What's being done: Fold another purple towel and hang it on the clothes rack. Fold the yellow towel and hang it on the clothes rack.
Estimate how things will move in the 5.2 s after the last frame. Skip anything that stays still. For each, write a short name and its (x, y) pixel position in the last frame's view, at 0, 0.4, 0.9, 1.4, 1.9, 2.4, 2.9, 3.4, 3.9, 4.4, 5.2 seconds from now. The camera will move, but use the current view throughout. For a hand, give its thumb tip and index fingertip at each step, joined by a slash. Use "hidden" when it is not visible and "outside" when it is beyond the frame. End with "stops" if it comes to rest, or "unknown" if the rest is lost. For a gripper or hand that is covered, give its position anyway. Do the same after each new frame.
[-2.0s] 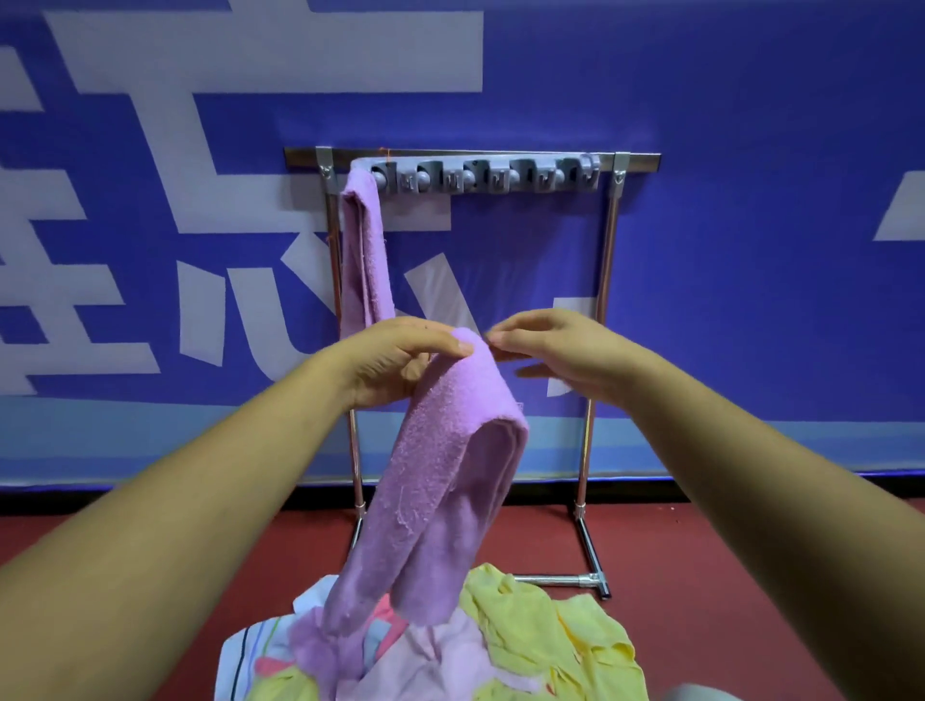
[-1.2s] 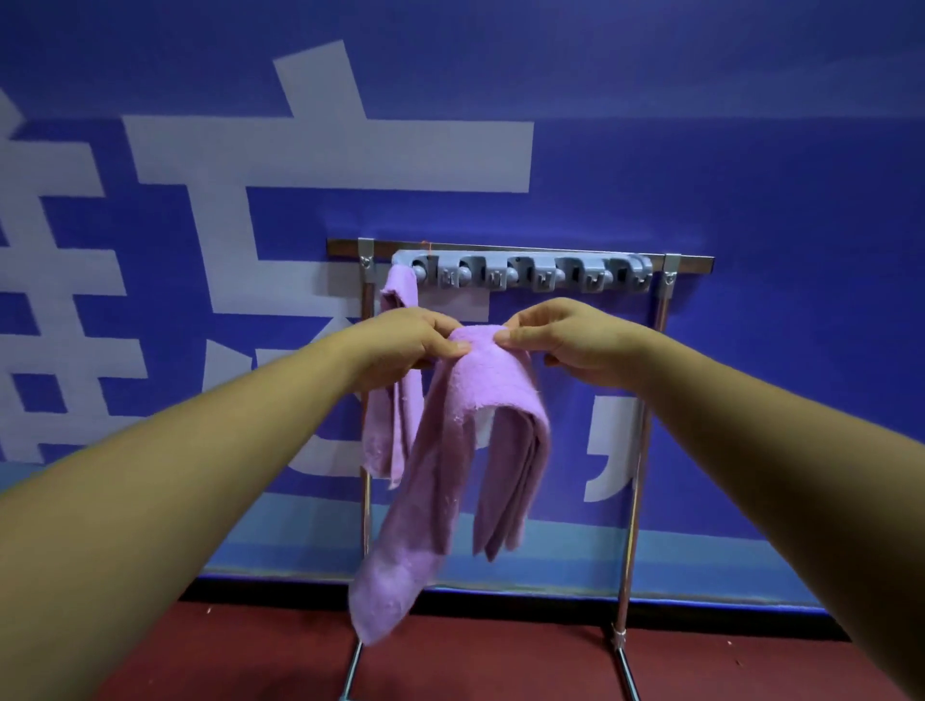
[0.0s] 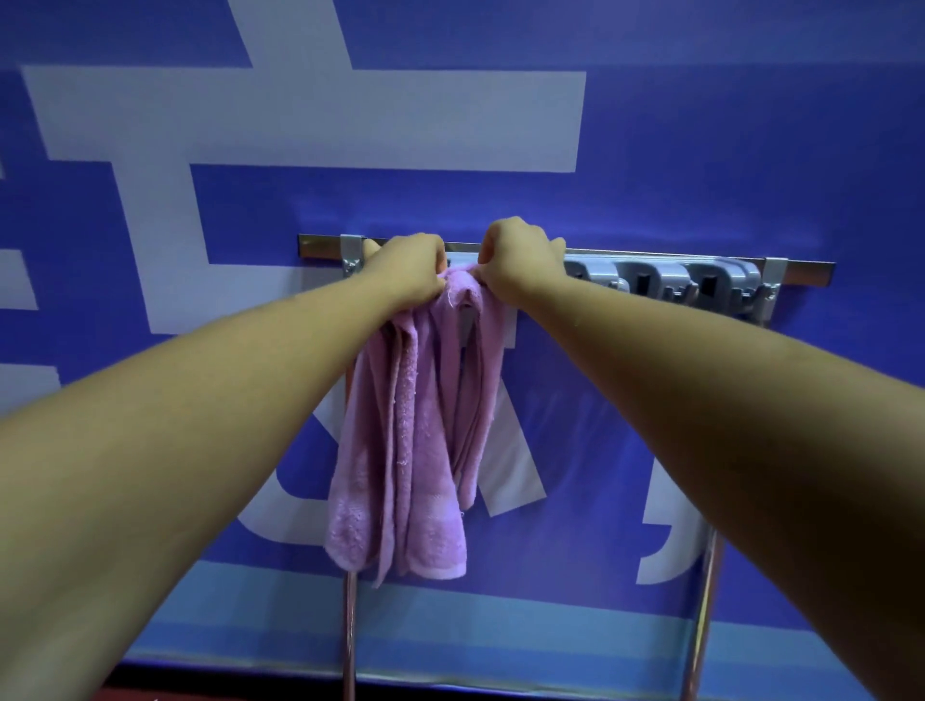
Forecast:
purple towel: (451, 412) (460, 435) outside stops
left hand: (440, 276)/(440, 272) (456, 285)/(469, 277) (426, 427)/(442, 406) outside outside outside outside outside outside outside outside
right hand: (479, 264)/(488, 258) (481, 289)/(474, 305) (514, 434)/(514, 448) outside outside outside outside outside outside outside outside

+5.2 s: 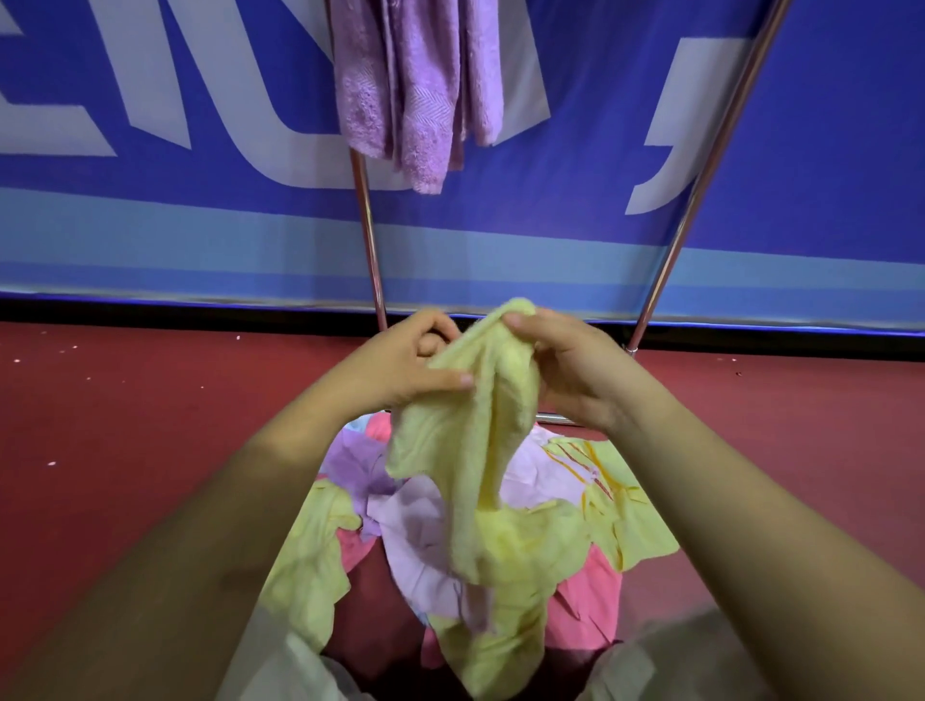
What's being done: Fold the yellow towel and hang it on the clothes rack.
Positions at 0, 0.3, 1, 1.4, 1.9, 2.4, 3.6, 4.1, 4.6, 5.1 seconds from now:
yellow towel: (470, 426) (504, 389) (465, 391) (477, 402) (495, 416) (487, 438) (489, 433) (561, 298) (540, 273) (547, 281)
left hand: (475, 379)/(464, 352) (451, 348)/(437, 354) (359, 260)/(368, 269) (359, 283)/(371, 273) (428, 339)/(448, 318) (485, 343)/(486, 343) (429, 350)/(415, 352) outside outside outside
right hand: (504, 321)/(483, 330) (564, 288)/(563, 290) (566, 299)/(574, 289) (566, 301)/(565, 293) (560, 297)/(562, 305) (512, 321)/(517, 332) (559, 337)/(567, 337) outside outside outside

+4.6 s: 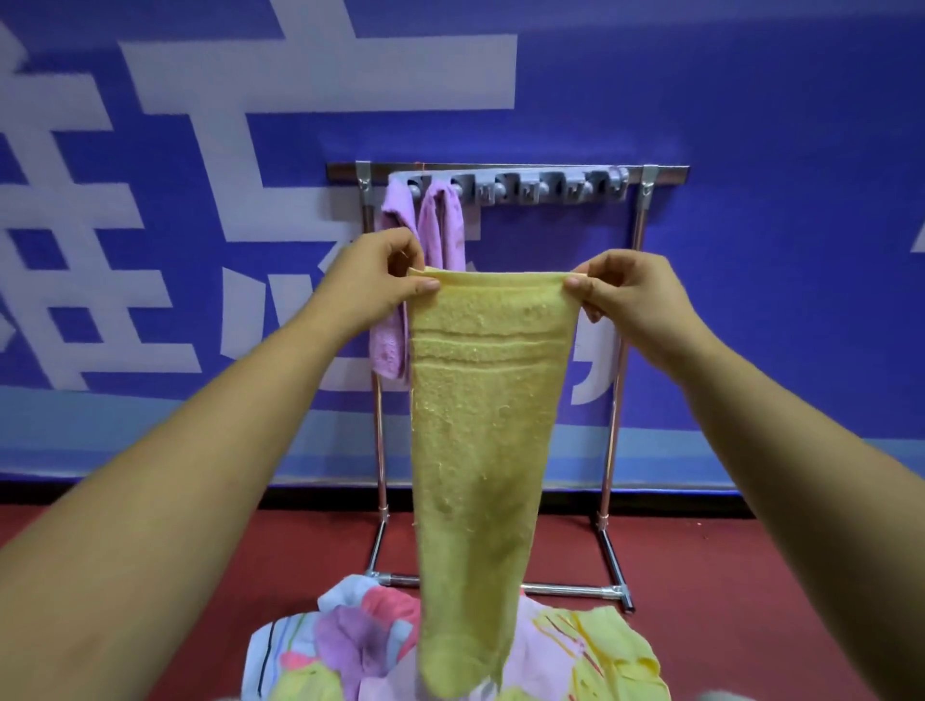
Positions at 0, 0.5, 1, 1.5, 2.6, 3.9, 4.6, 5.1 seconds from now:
yellow towel: (480, 463) (485, 466) (495, 469) (484, 497) (468, 474) (465, 474) (486, 485) (492, 451)
left hand: (438, 284)/(418, 277) (432, 279)/(430, 284) (466, 318)/(493, 318) (509, 331)/(522, 336) (476, 348)/(459, 339) (472, 298)/(464, 308) (483, 388)/(490, 396) (496, 359)/(492, 345)
right hand: (566, 278)/(571, 287) (564, 292)/(563, 288) (559, 279)/(559, 286) (521, 298)/(522, 305) (502, 318)/(493, 317) (486, 386)/(491, 391) (510, 310)/(521, 319) (529, 322)/(508, 338)

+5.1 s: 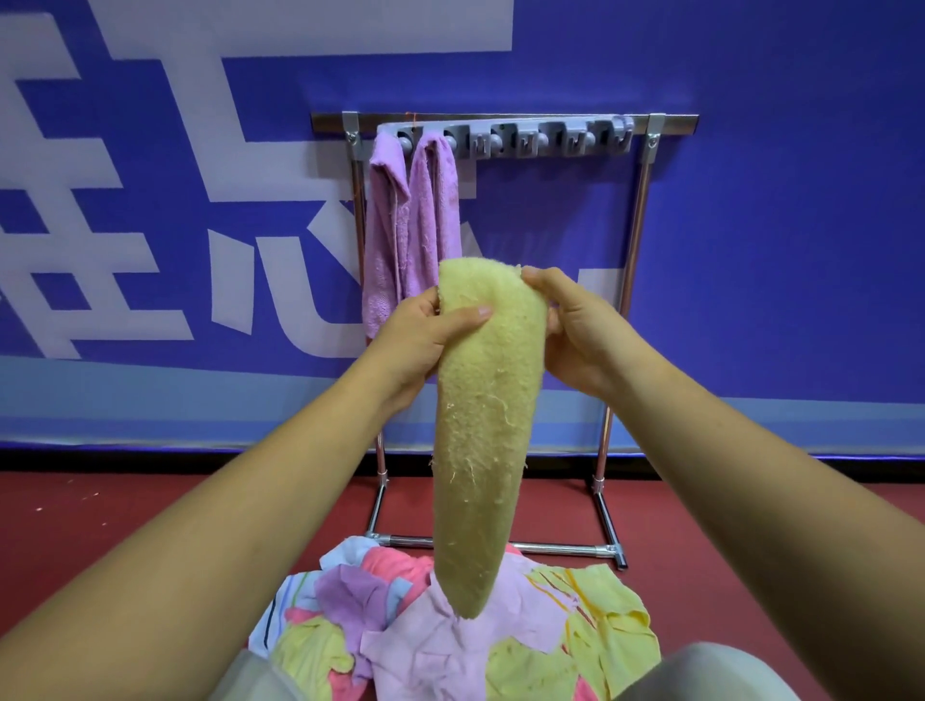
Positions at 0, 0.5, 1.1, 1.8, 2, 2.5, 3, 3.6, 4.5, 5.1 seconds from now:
yellow towel: (484, 412) (471, 429) (503, 400) (474, 422) (480, 407) (476, 440) (487, 384) (466, 337) (468, 231) (479, 232)
left hand: (488, 316)/(484, 303) (462, 291)/(458, 291) (485, 367)/(487, 366) (469, 318)/(472, 306) (471, 324)/(481, 327) (474, 316)/(483, 311) (492, 265)/(495, 263) (483, 213)/(495, 228) (476, 125)/(469, 119) (462, 125)/(467, 121)
right hand: (523, 277)/(501, 295) (497, 345)/(498, 351) (510, 277)/(519, 286) (502, 343)/(491, 348) (502, 323)/(492, 324) (524, 326)/(522, 344) (502, 244)/(471, 265) (529, 202)/(528, 215) (498, 127)/(510, 129) (491, 119)/(494, 126)

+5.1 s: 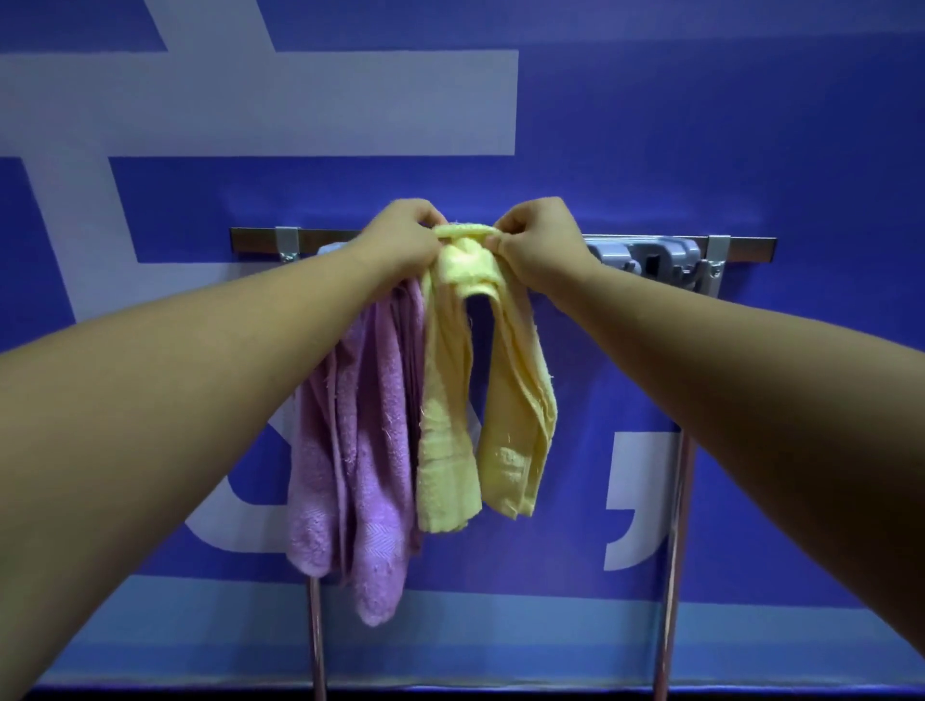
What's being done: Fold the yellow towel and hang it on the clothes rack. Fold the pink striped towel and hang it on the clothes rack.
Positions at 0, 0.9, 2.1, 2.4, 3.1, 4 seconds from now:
yellow towel: (470, 376) (459, 425) (448, 569) stops
left hand: (445, 248)/(452, 242) (443, 310)/(457, 288) outside outside outside outside
right hand: (488, 240)/(493, 250) (515, 298)/(519, 313) outside outside outside outside

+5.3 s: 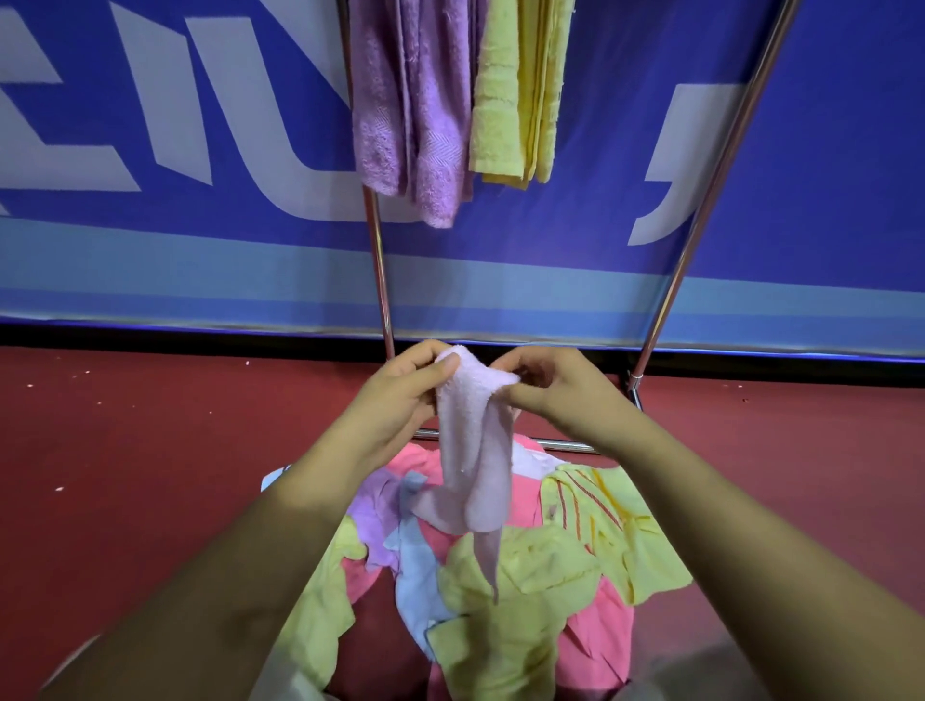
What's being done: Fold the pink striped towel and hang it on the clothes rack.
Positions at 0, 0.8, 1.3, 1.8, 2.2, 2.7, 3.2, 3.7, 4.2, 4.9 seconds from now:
pink striped towel: (471, 448) (489, 445) (498, 467) (482, 459) (493, 459) (484, 446) (482, 456) (494, 455) (490, 466) (486, 446)
left hand: (457, 363)/(467, 370) (465, 365)/(484, 361) (473, 372)/(471, 371) (468, 372)/(454, 355) (491, 368)/(504, 365) (475, 359)/(484, 343) (450, 328)/(455, 348) (455, 360)/(478, 335) (467, 357)/(476, 361) (459, 365)/(455, 358)
right hand: (504, 394)/(490, 386) (514, 367)/(521, 366) (501, 396)/(513, 384) (495, 402)/(498, 407) (507, 401)/(515, 390) (510, 370)/(522, 378) (529, 423)/(549, 433) (515, 374)/(525, 395) (513, 420)/(536, 425) (529, 381)/(510, 370)

